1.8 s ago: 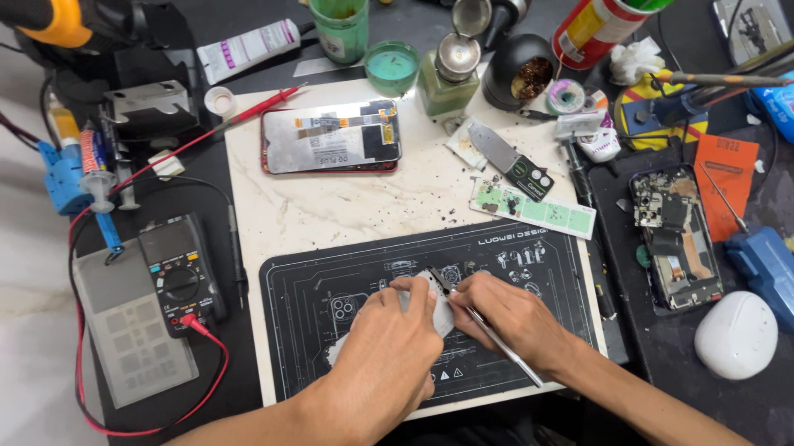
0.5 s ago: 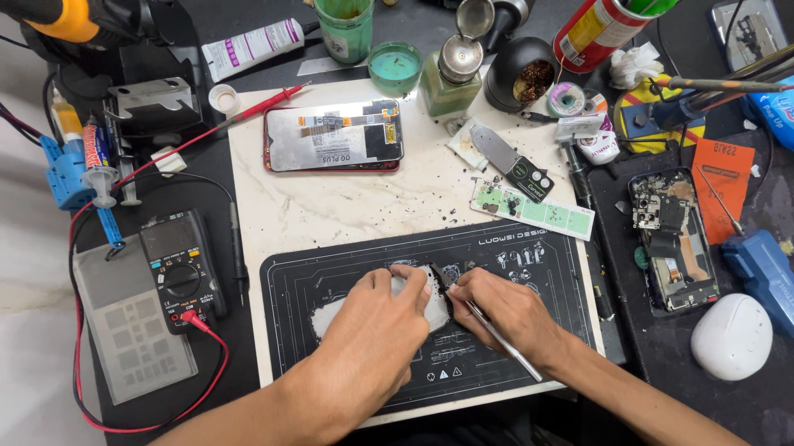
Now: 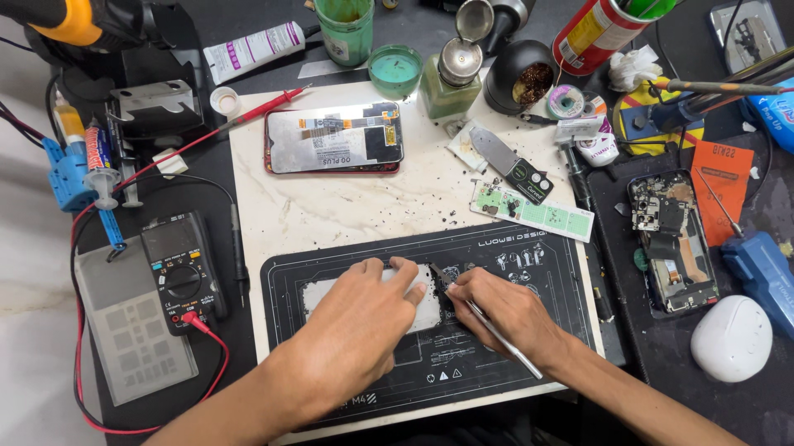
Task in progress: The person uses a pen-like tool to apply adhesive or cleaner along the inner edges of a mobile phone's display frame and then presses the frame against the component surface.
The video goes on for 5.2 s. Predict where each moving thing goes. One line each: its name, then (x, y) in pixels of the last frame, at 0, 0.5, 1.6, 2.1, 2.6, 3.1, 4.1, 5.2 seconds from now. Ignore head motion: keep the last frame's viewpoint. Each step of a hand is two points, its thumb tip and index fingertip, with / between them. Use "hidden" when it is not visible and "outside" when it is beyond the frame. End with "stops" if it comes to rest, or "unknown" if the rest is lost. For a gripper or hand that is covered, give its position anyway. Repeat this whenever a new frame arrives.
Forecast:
gray phone display frame: (370, 305) (376, 297) (406, 317) (384, 311) (376, 314) (366, 264) (367, 231) (372, 269)
left hand: (379, 344)/(410, 284) (370, 347)/(421, 283) (420, 361)/(406, 323) (405, 359)/(411, 291) (391, 357)/(393, 301) (405, 310)/(420, 269) (412, 305)/(428, 276) (415, 311)/(434, 274)
right hand: (453, 301)/(456, 288) (452, 299)/(457, 287) (462, 304)/(470, 291) (457, 305)/(468, 293) (457, 304)/(465, 291) (455, 302)/(465, 293) (455, 300)/(465, 289) (461, 304)/(473, 294)

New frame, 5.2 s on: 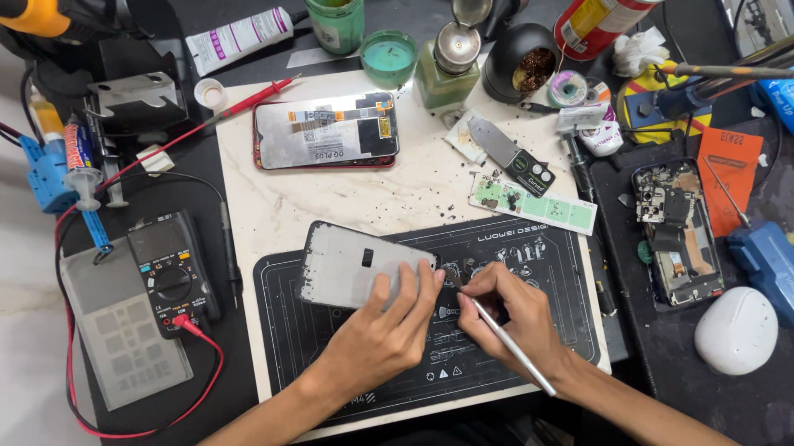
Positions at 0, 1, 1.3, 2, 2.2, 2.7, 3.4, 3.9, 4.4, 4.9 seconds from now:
gray phone display frame: (367, 269) (391, 304) (389, 304) (365, 266) (375, 280) (378, 309) stops
silver pen-like blade tool: (500, 332) (493, 340) (492, 337) (493, 318) (504, 328) (491, 342) (487, 345) (485, 342) (484, 341) (483, 331)
left hand: (412, 311)/(432, 273) (431, 321)/(436, 289) (432, 325)/(438, 289) (415, 316)/(430, 287) (422, 319)/(435, 289) (429, 327)/(437, 286) (426, 325)/(438, 290) (426, 327)/(437, 288) (439, 321)/(430, 306) (435, 321)/(426, 312)

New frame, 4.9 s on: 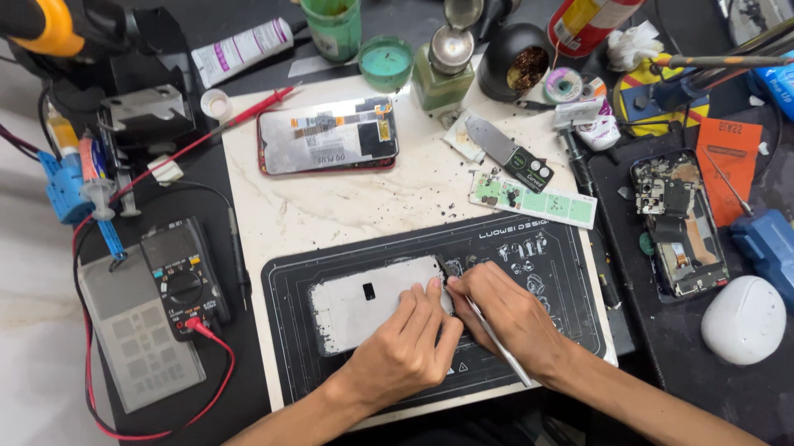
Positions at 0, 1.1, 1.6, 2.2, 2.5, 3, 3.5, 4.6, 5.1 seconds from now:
gray phone display frame: (377, 305) (378, 305) (377, 306) (378, 306) (377, 304) (367, 276) (381, 261) (383, 253) (382, 252)
silver pen-like blade tool: (485, 326) (477, 342) (477, 339) (476, 331) (479, 328) (501, 309) (509, 335) (506, 334) (496, 330)
left hand: (437, 317)/(428, 308) (441, 315)/(430, 307) (445, 312)/(430, 308) (439, 313)/(430, 306) (438, 314)/(429, 307) (426, 322)/(421, 320) (423, 318)/(435, 300) (410, 315)/(425, 308) (412, 312)/(427, 306)
right hand: (457, 300)/(459, 285) (456, 336)/(466, 322) (456, 328)/(468, 321) (460, 321)/(462, 304) (459, 317)/(463, 301) (482, 310)/(477, 292) (488, 334)/(491, 320) (482, 328)/(487, 318) (475, 326)/(478, 312)

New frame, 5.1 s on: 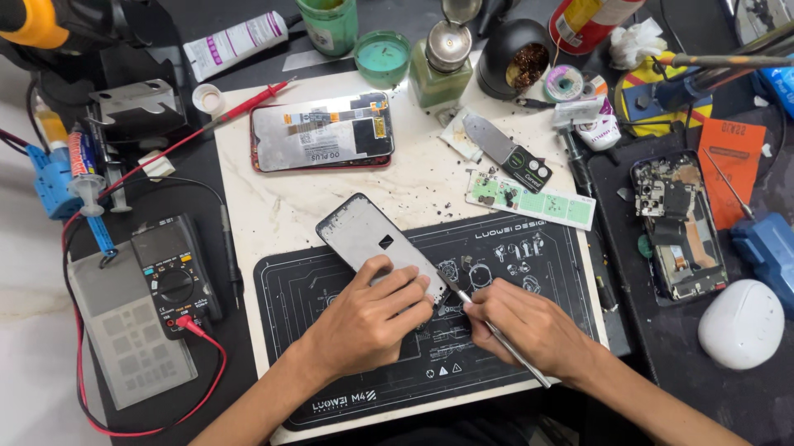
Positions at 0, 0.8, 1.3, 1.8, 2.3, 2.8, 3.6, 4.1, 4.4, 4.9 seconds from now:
silver pen-like blade tool: (494, 330) (492, 330) (500, 340) (494, 333) (498, 340) (493, 331) (499, 340) (493, 334) (494, 338) (498, 308)
right hand: (473, 326)/(475, 312) (472, 324)/(477, 312) (479, 328)/(481, 319) (471, 326)/(478, 317) (473, 332)/(477, 319) (472, 323)/(474, 311) (472, 327)/(479, 320) (472, 326)/(476, 316) (468, 331)/(477, 320) (479, 302)/(457, 270)

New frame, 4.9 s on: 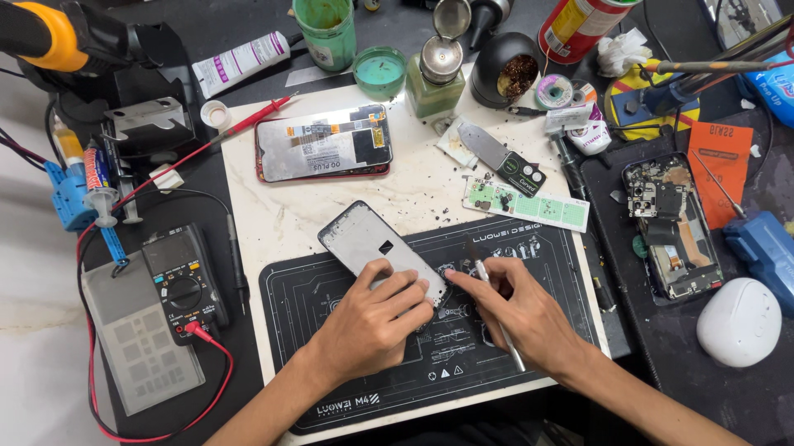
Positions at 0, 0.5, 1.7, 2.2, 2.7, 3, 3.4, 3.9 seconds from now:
silver pen-like blade tool: (496, 310) (493, 322) (499, 346) (498, 344) (497, 340) (489, 330) (498, 329) (501, 336)
right hand: (478, 304)/(455, 272) (477, 325)/(449, 285) (473, 330)/(480, 324) (472, 328)/(479, 323) (469, 328)/(478, 319) (461, 322)/(470, 310) (472, 314)/(478, 299) (468, 318)/(472, 305)

